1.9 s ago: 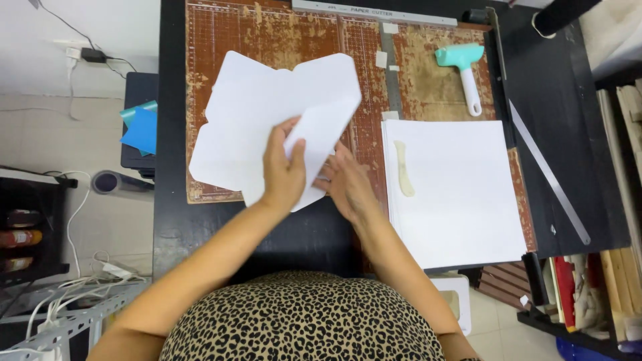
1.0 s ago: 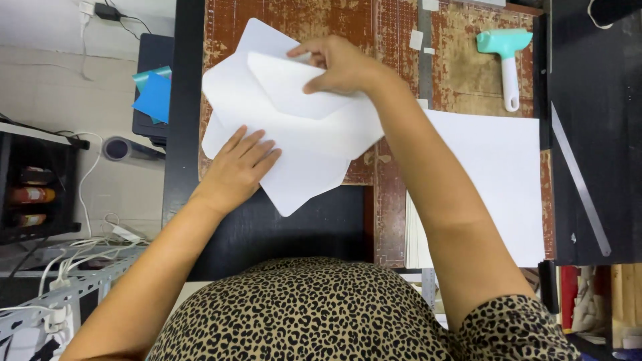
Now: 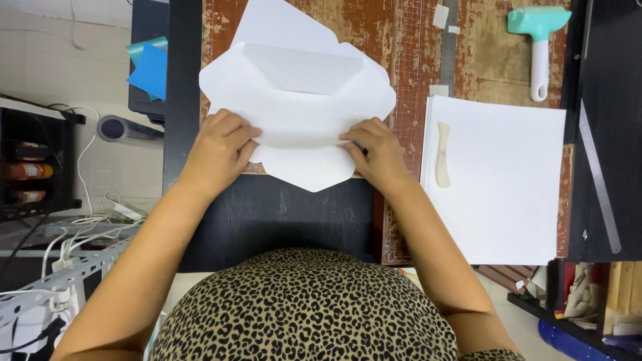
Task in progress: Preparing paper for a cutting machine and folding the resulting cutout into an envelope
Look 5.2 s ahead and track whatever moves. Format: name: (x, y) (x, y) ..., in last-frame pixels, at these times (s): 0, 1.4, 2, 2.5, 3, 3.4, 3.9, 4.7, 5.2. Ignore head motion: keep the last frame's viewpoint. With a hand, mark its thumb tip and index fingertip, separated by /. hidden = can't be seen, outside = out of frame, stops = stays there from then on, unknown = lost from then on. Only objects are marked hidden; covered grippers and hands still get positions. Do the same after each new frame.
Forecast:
white paper envelope cutout with folded flaps: (297, 100) (300, 69) (303, 69) (308, 81) (311, 88) (310, 85) (322, 84) (325, 80) (319, 88)
left hand: (254, 138)/(256, 136) (331, 116)/(330, 62) (349, 104)/(350, 92) (339, 111)/(340, 106) (321, 112)/(326, 106) (342, 117)/(346, 112) (307, 107)/(310, 96) (334, 101)/(333, 98) (303, 116)/(301, 113)
right hand: (342, 141)/(341, 138) (354, 106)/(366, 79) (357, 105)/(361, 95) (358, 113)/(358, 116) (355, 113)/(354, 110) (354, 112)/(353, 112) (368, 103)/(369, 103) (347, 98)/(349, 99) (351, 107)/(349, 111)

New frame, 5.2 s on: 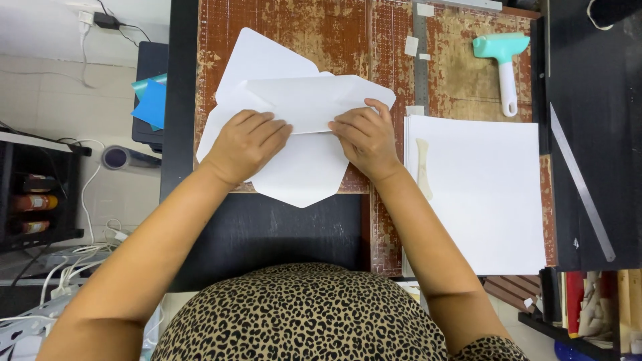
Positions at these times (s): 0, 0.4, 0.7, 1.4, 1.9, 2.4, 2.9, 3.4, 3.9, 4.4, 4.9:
white paper envelope cutout with folded flaps: (303, 107) (300, 109) (294, 106) (289, 104) (294, 99) (298, 101) (299, 103) (268, 102) (263, 126) (280, 121) (277, 120)
cream bone folder: (423, 168) (423, 168) (423, 168) (423, 168) (423, 168) (423, 168) (423, 161) (423, 154) (416, 142) (328, 121) (299, 74)
left hand: (289, 133)/(287, 130) (269, 141)/(267, 137) (263, 153)/(265, 136) (266, 141)/(270, 134) (277, 142)/(277, 134) (274, 142)/(281, 134) (279, 145)/(283, 129) (305, 143)/(303, 116) (303, 117)/(277, 85) (315, 140)/(303, 105) (308, 131)/(294, 93)
right hand: (333, 124)/(332, 127) (340, 125)/(333, 126) (345, 129)/(331, 127) (291, 168)/(283, 132) (289, 172)/(286, 129) (272, 184)/(277, 139) (361, 142)/(380, 115) (421, 173)/(430, 147) (420, 157)/(424, 132) (340, 139)/(335, 112) (313, 97)/(304, 73)

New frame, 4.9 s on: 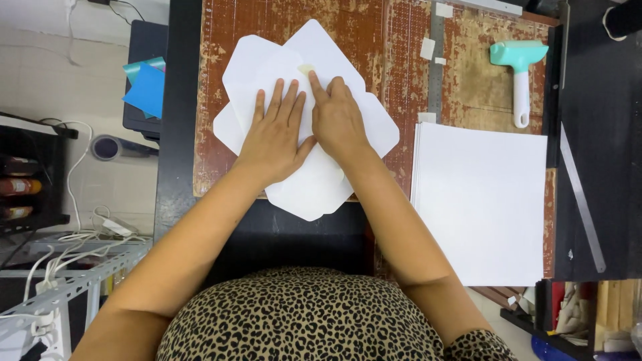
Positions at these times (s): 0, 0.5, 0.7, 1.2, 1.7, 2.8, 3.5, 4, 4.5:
white paper envelope cutout with folded flaps: (283, 125) (282, 127) (282, 128) (285, 129) (286, 130) (285, 130) (301, 122) (300, 122) (300, 117)
cream bone folder: (309, 78) (319, 106) (327, 129) (347, 181) (338, 158) (410, 133) (417, 151) stops
left hand: (315, 139)/(302, 97) (307, 130)/(302, 92) (314, 132)/(310, 95) (327, 144)/(309, 92) (317, 138)/(304, 93) (254, 120)/(264, 83) (303, 146)/(300, 103) (289, 193)/(270, 166) (263, 179)/(257, 175)
right hand: (321, 101)/(313, 75) (330, 129)/(324, 100) (339, 150)/(332, 123) (358, 201)/(351, 175) (348, 179)/(342, 152) (408, 149)/(417, 126) (364, 126)/(400, 88) (359, 143)/(336, 126) (345, 184)/(317, 148)

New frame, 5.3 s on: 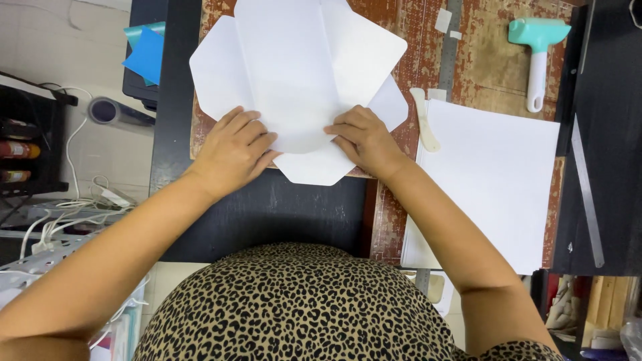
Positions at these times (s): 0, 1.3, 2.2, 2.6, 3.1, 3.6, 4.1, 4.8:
white paper envelope cutout with folded flaps: (296, 72) (293, 65) (295, 41) (297, 38) (296, 37) (291, 41) (301, 50) (297, 62)
left hand: (277, 151)/(274, 136) (275, 119)/(262, 123) (316, 100)/(317, 83) (320, 91)/(318, 84) (320, 92)/(314, 95) (294, 98)/(292, 98) (300, 127)/(314, 117) (297, 133)/(315, 121)
right hand: (332, 137)/(328, 131) (317, 126)/(321, 113) (333, 92)/(336, 78) (330, 95)/(332, 86) (329, 96)/(328, 97) (346, 87)/(345, 90) (326, 138)/(329, 97) (315, 152)/(320, 104)

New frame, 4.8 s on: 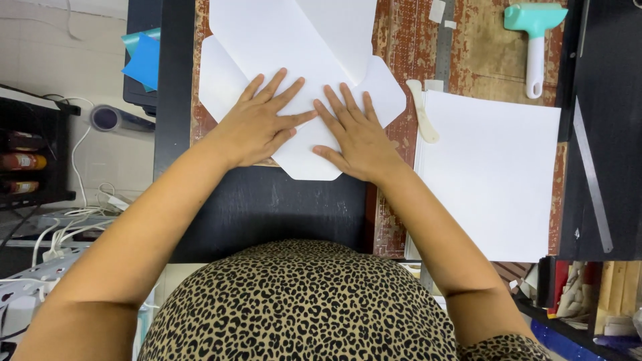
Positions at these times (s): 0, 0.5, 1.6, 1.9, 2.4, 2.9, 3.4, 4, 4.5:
white paper envelope cutout with folded flaps: (291, 60) (289, 59) (290, 51) (291, 50) (290, 48) (292, 52) (292, 44) (355, 96) (339, 101)
cream bone folder: (421, 111) (421, 111) (401, 93) (353, 89) (333, 110) (301, 147) (439, 131) (457, 138) (457, 138)
left hand: (294, 131)/(312, 118) (299, 130)/(310, 122) (309, 123)/(321, 109) (309, 123)/(321, 110) (309, 122)/(321, 102) (305, 111)/(321, 99) (322, 87)/(327, 61) (287, 188)/(313, 123) (315, 172)/(331, 127)
right hand: (313, 149)/(316, 101) (312, 153)/(314, 103) (397, 104)/(401, 86) (359, 103)/(361, 84) (338, 122)/(341, 101) (302, 164)/(302, 138) (428, 132)/(446, 113) (393, 77)/(376, 61) (354, 48)/(338, 17)

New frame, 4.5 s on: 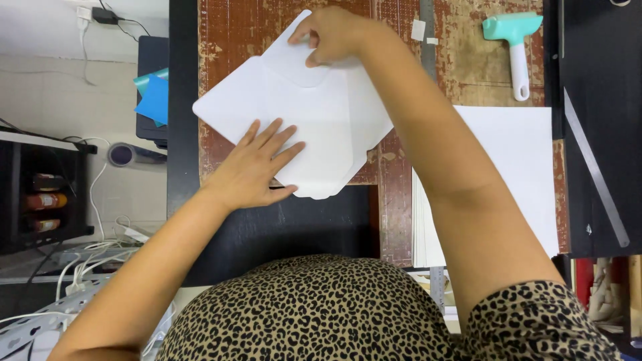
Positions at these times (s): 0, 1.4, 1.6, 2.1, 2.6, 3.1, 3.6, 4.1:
white paper envelope cutout with folded flaps: (306, 118) (280, 104) (280, 103) (275, 98) (274, 90) (274, 84) stops
left hand: (295, 189)/(302, 144) (275, 160)/(267, 160) (273, 155)/(265, 153) (264, 137)/(261, 125) (268, 117)/(260, 81) (308, 110)/(306, 104) (308, 113)/(306, 113) (302, 113)/(301, 110)
right hand: (311, 67)/(291, 42) (319, 148)/(327, 147) (316, 141)/(326, 137) (323, 141)/(327, 105) (323, 119)/(321, 107) (317, 111)/(316, 105) (313, 114)/(311, 114) (309, 108)/(309, 108)

